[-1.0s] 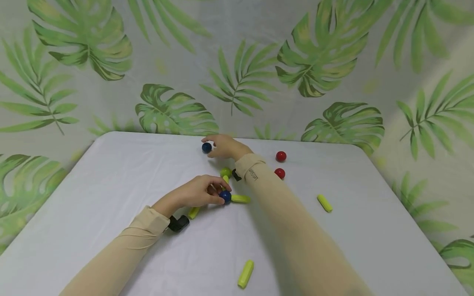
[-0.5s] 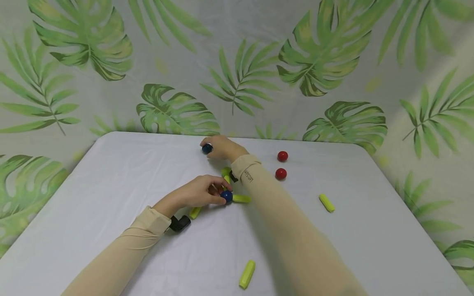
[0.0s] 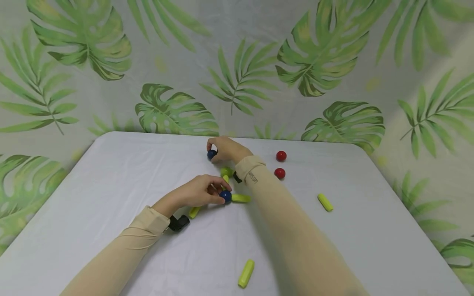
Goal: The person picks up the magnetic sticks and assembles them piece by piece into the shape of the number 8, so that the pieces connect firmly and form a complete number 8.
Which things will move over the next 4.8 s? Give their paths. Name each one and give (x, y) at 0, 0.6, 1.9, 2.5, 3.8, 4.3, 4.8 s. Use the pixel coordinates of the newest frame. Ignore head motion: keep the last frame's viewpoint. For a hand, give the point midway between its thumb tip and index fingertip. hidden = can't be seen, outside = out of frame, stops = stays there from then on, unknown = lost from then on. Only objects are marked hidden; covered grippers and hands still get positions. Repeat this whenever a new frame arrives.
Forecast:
blue magnetic ball: (212, 155) (224, 155) (249, 174) (256, 191) (255, 197) stops
left hand: (231, 196) (233, 196) (230, 195) (229, 196) (230, 175) stops
right hand: (214, 156) (226, 157) (252, 177) (259, 192) (259, 197) (281, 193) (299, 214)

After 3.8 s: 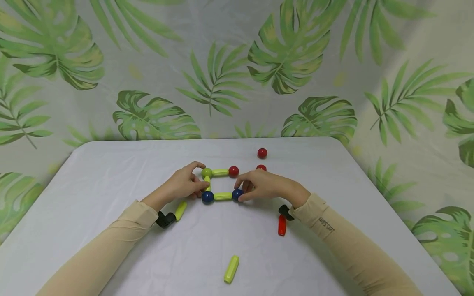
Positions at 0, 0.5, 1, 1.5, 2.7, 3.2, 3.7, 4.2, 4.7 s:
red magnetic stick: (282, 225) (282, 225) (282, 225) (282, 225) (282, 225) (282, 219) (273, 205) (260, 192) (249, 183)
right hand: (241, 195) (260, 189) (278, 207) (280, 215) (282, 221) (283, 215) (274, 203) (263, 191) (253, 182)

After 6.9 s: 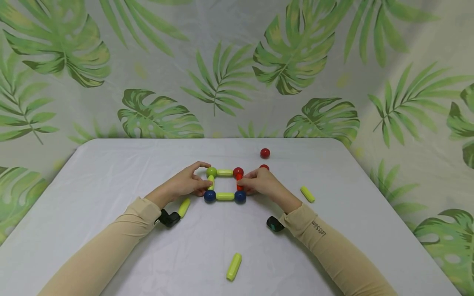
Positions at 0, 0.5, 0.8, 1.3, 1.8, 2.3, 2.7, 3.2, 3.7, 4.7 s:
left hand: (216, 174) (215, 174) (216, 174) (217, 173) (218, 171) (211, 169) (203, 177) (191, 193) (189, 204) (193, 204)
right hand: (243, 183) (243, 183) (243, 183) (244, 181) (246, 177) (242, 177) (234, 181) (225, 186) (219, 189) (218, 189)

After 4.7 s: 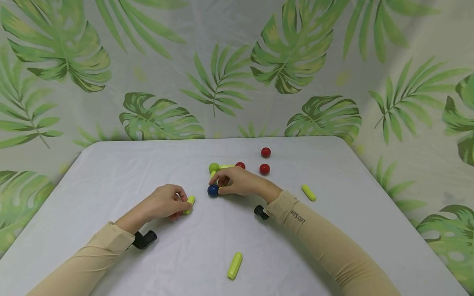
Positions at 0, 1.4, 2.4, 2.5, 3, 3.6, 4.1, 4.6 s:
yellow-green magnetic stick: (189, 205) (210, 204) stops
left hand: (194, 205) (213, 206) (218, 205) (218, 205) (217, 205) (217, 203) (211, 191) (215, 186)
right hand: (218, 189) (219, 188) (218, 188) (218, 188) (218, 188) (219, 188) (223, 182) (239, 174)

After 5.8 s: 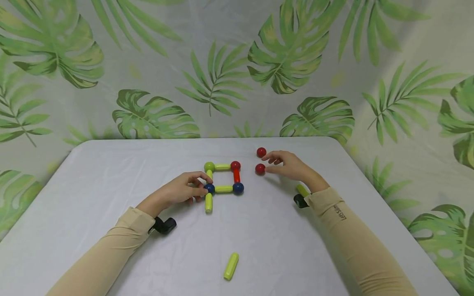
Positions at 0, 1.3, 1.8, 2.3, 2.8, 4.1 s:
red magnetic ball: (260, 169) (259, 172) (259, 176) (257, 178) (249, 185) (219, 211)
right hand: (267, 165) (263, 171) (263, 176) (261, 178) (253, 186) (223, 210)

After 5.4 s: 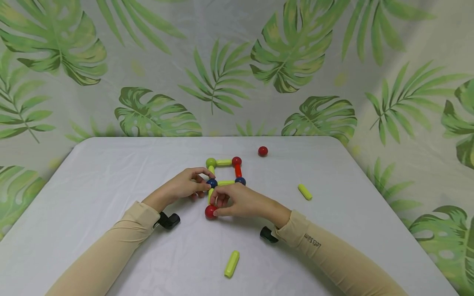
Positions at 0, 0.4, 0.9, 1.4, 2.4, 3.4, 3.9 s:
left hand: (216, 183) (216, 183) (216, 184) (216, 183) (218, 210) stops
right hand: (217, 209) (214, 211) (215, 212) (219, 211) (240, 241) (240, 255) (241, 253)

